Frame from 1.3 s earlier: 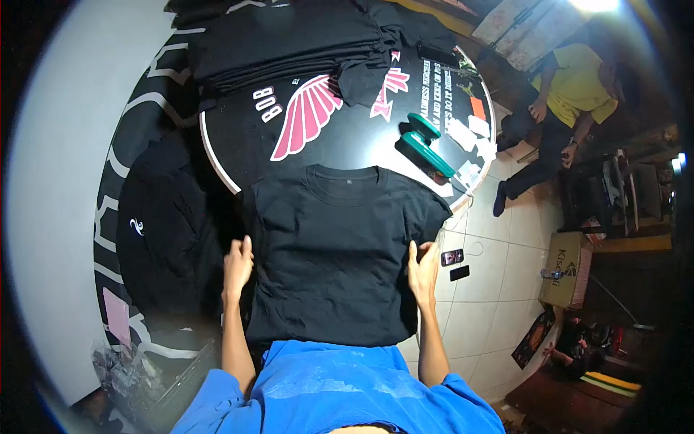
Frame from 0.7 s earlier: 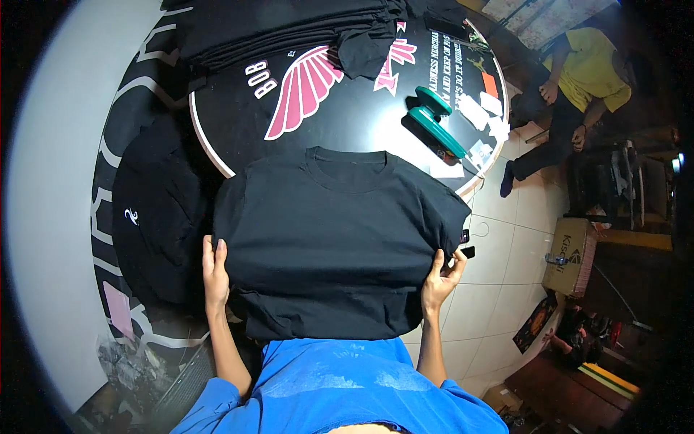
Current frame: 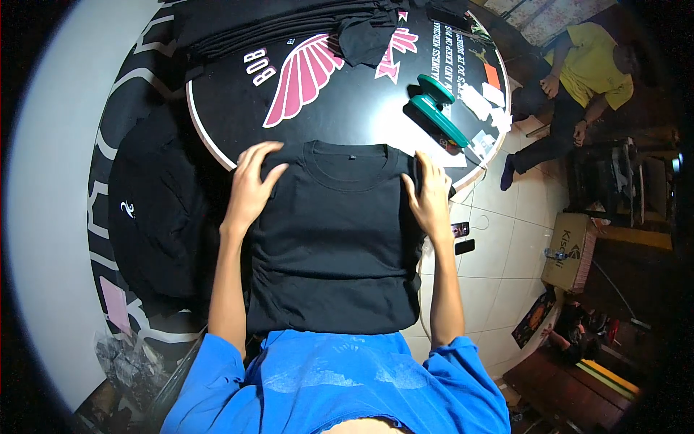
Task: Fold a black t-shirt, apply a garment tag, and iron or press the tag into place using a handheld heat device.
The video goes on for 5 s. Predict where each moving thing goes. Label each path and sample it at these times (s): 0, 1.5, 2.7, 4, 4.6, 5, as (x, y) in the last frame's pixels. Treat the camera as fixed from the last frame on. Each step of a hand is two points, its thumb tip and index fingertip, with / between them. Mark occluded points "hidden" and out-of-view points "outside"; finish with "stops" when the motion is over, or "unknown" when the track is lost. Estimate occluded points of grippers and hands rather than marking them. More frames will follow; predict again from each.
black t-shirt: (334, 239) (335, 239) (333, 265) (335, 239) stops
left hand: (284, 167)/(278, 146) (287, 149)/(277, 148) (282, 223)/(284, 217) (333, 190)/(333, 169) (337, 171)/(331, 157) (323, 200)/(330, 150)
right hand: (404, 177)/(421, 153) (406, 159)/(412, 153) (407, 227)/(401, 216) (353, 194)/(356, 173) (356, 180)/(368, 178) (356, 202)/(367, 147)

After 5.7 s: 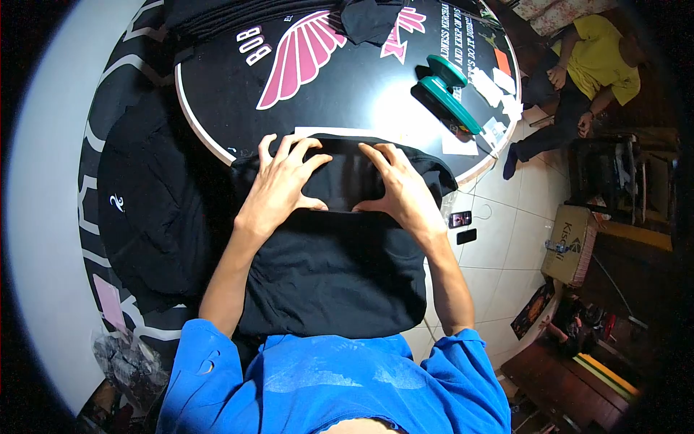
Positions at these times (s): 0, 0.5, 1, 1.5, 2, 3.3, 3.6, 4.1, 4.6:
clear size L transfer tag: hidden hidden hidden hidden hidden hidden (370, 166) (353, 162) (340, 158)
left hand: (322, 204)/(327, 157) (329, 180)/(330, 134) (318, 199)/(327, 134) (320, 198)/(333, 148) (320, 198)/(328, 149) (321, 200)/(325, 151) (324, 196)/(325, 155) (328, 199)/(327, 148) (324, 190)/(326, 147)
right hand: (358, 207)/(364, 144) (355, 183)/(366, 139) (355, 203)/(365, 135) (458, 146)/(459, 139) (485, 100)/(491, 88) (492, 113)/(492, 105) (388, 174)/(384, 163) (379, 163)/(353, 144) (341, 177)/(341, 159)

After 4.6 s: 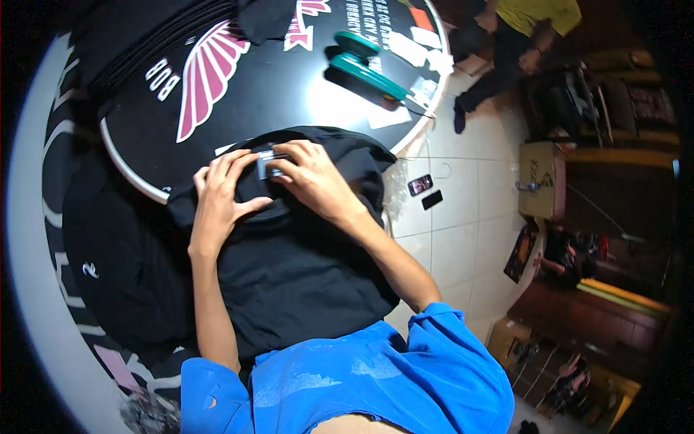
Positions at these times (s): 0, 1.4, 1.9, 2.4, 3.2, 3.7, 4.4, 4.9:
left hand: (264, 201)/(254, 158) (271, 187)/(259, 150) (270, 181)/(263, 155) (271, 179)/(266, 154) (273, 190)/(256, 136) (273, 194)/(262, 151) (272, 193)/(269, 159) (270, 182)/(268, 159)
right hand: (278, 183)/(272, 166) (281, 179)/(285, 147) (286, 176)/(285, 156) (288, 175)/(288, 152) (293, 179)/(291, 133) (293, 176)/(286, 152) (295, 173)/(289, 155) (296, 171)/(289, 154)

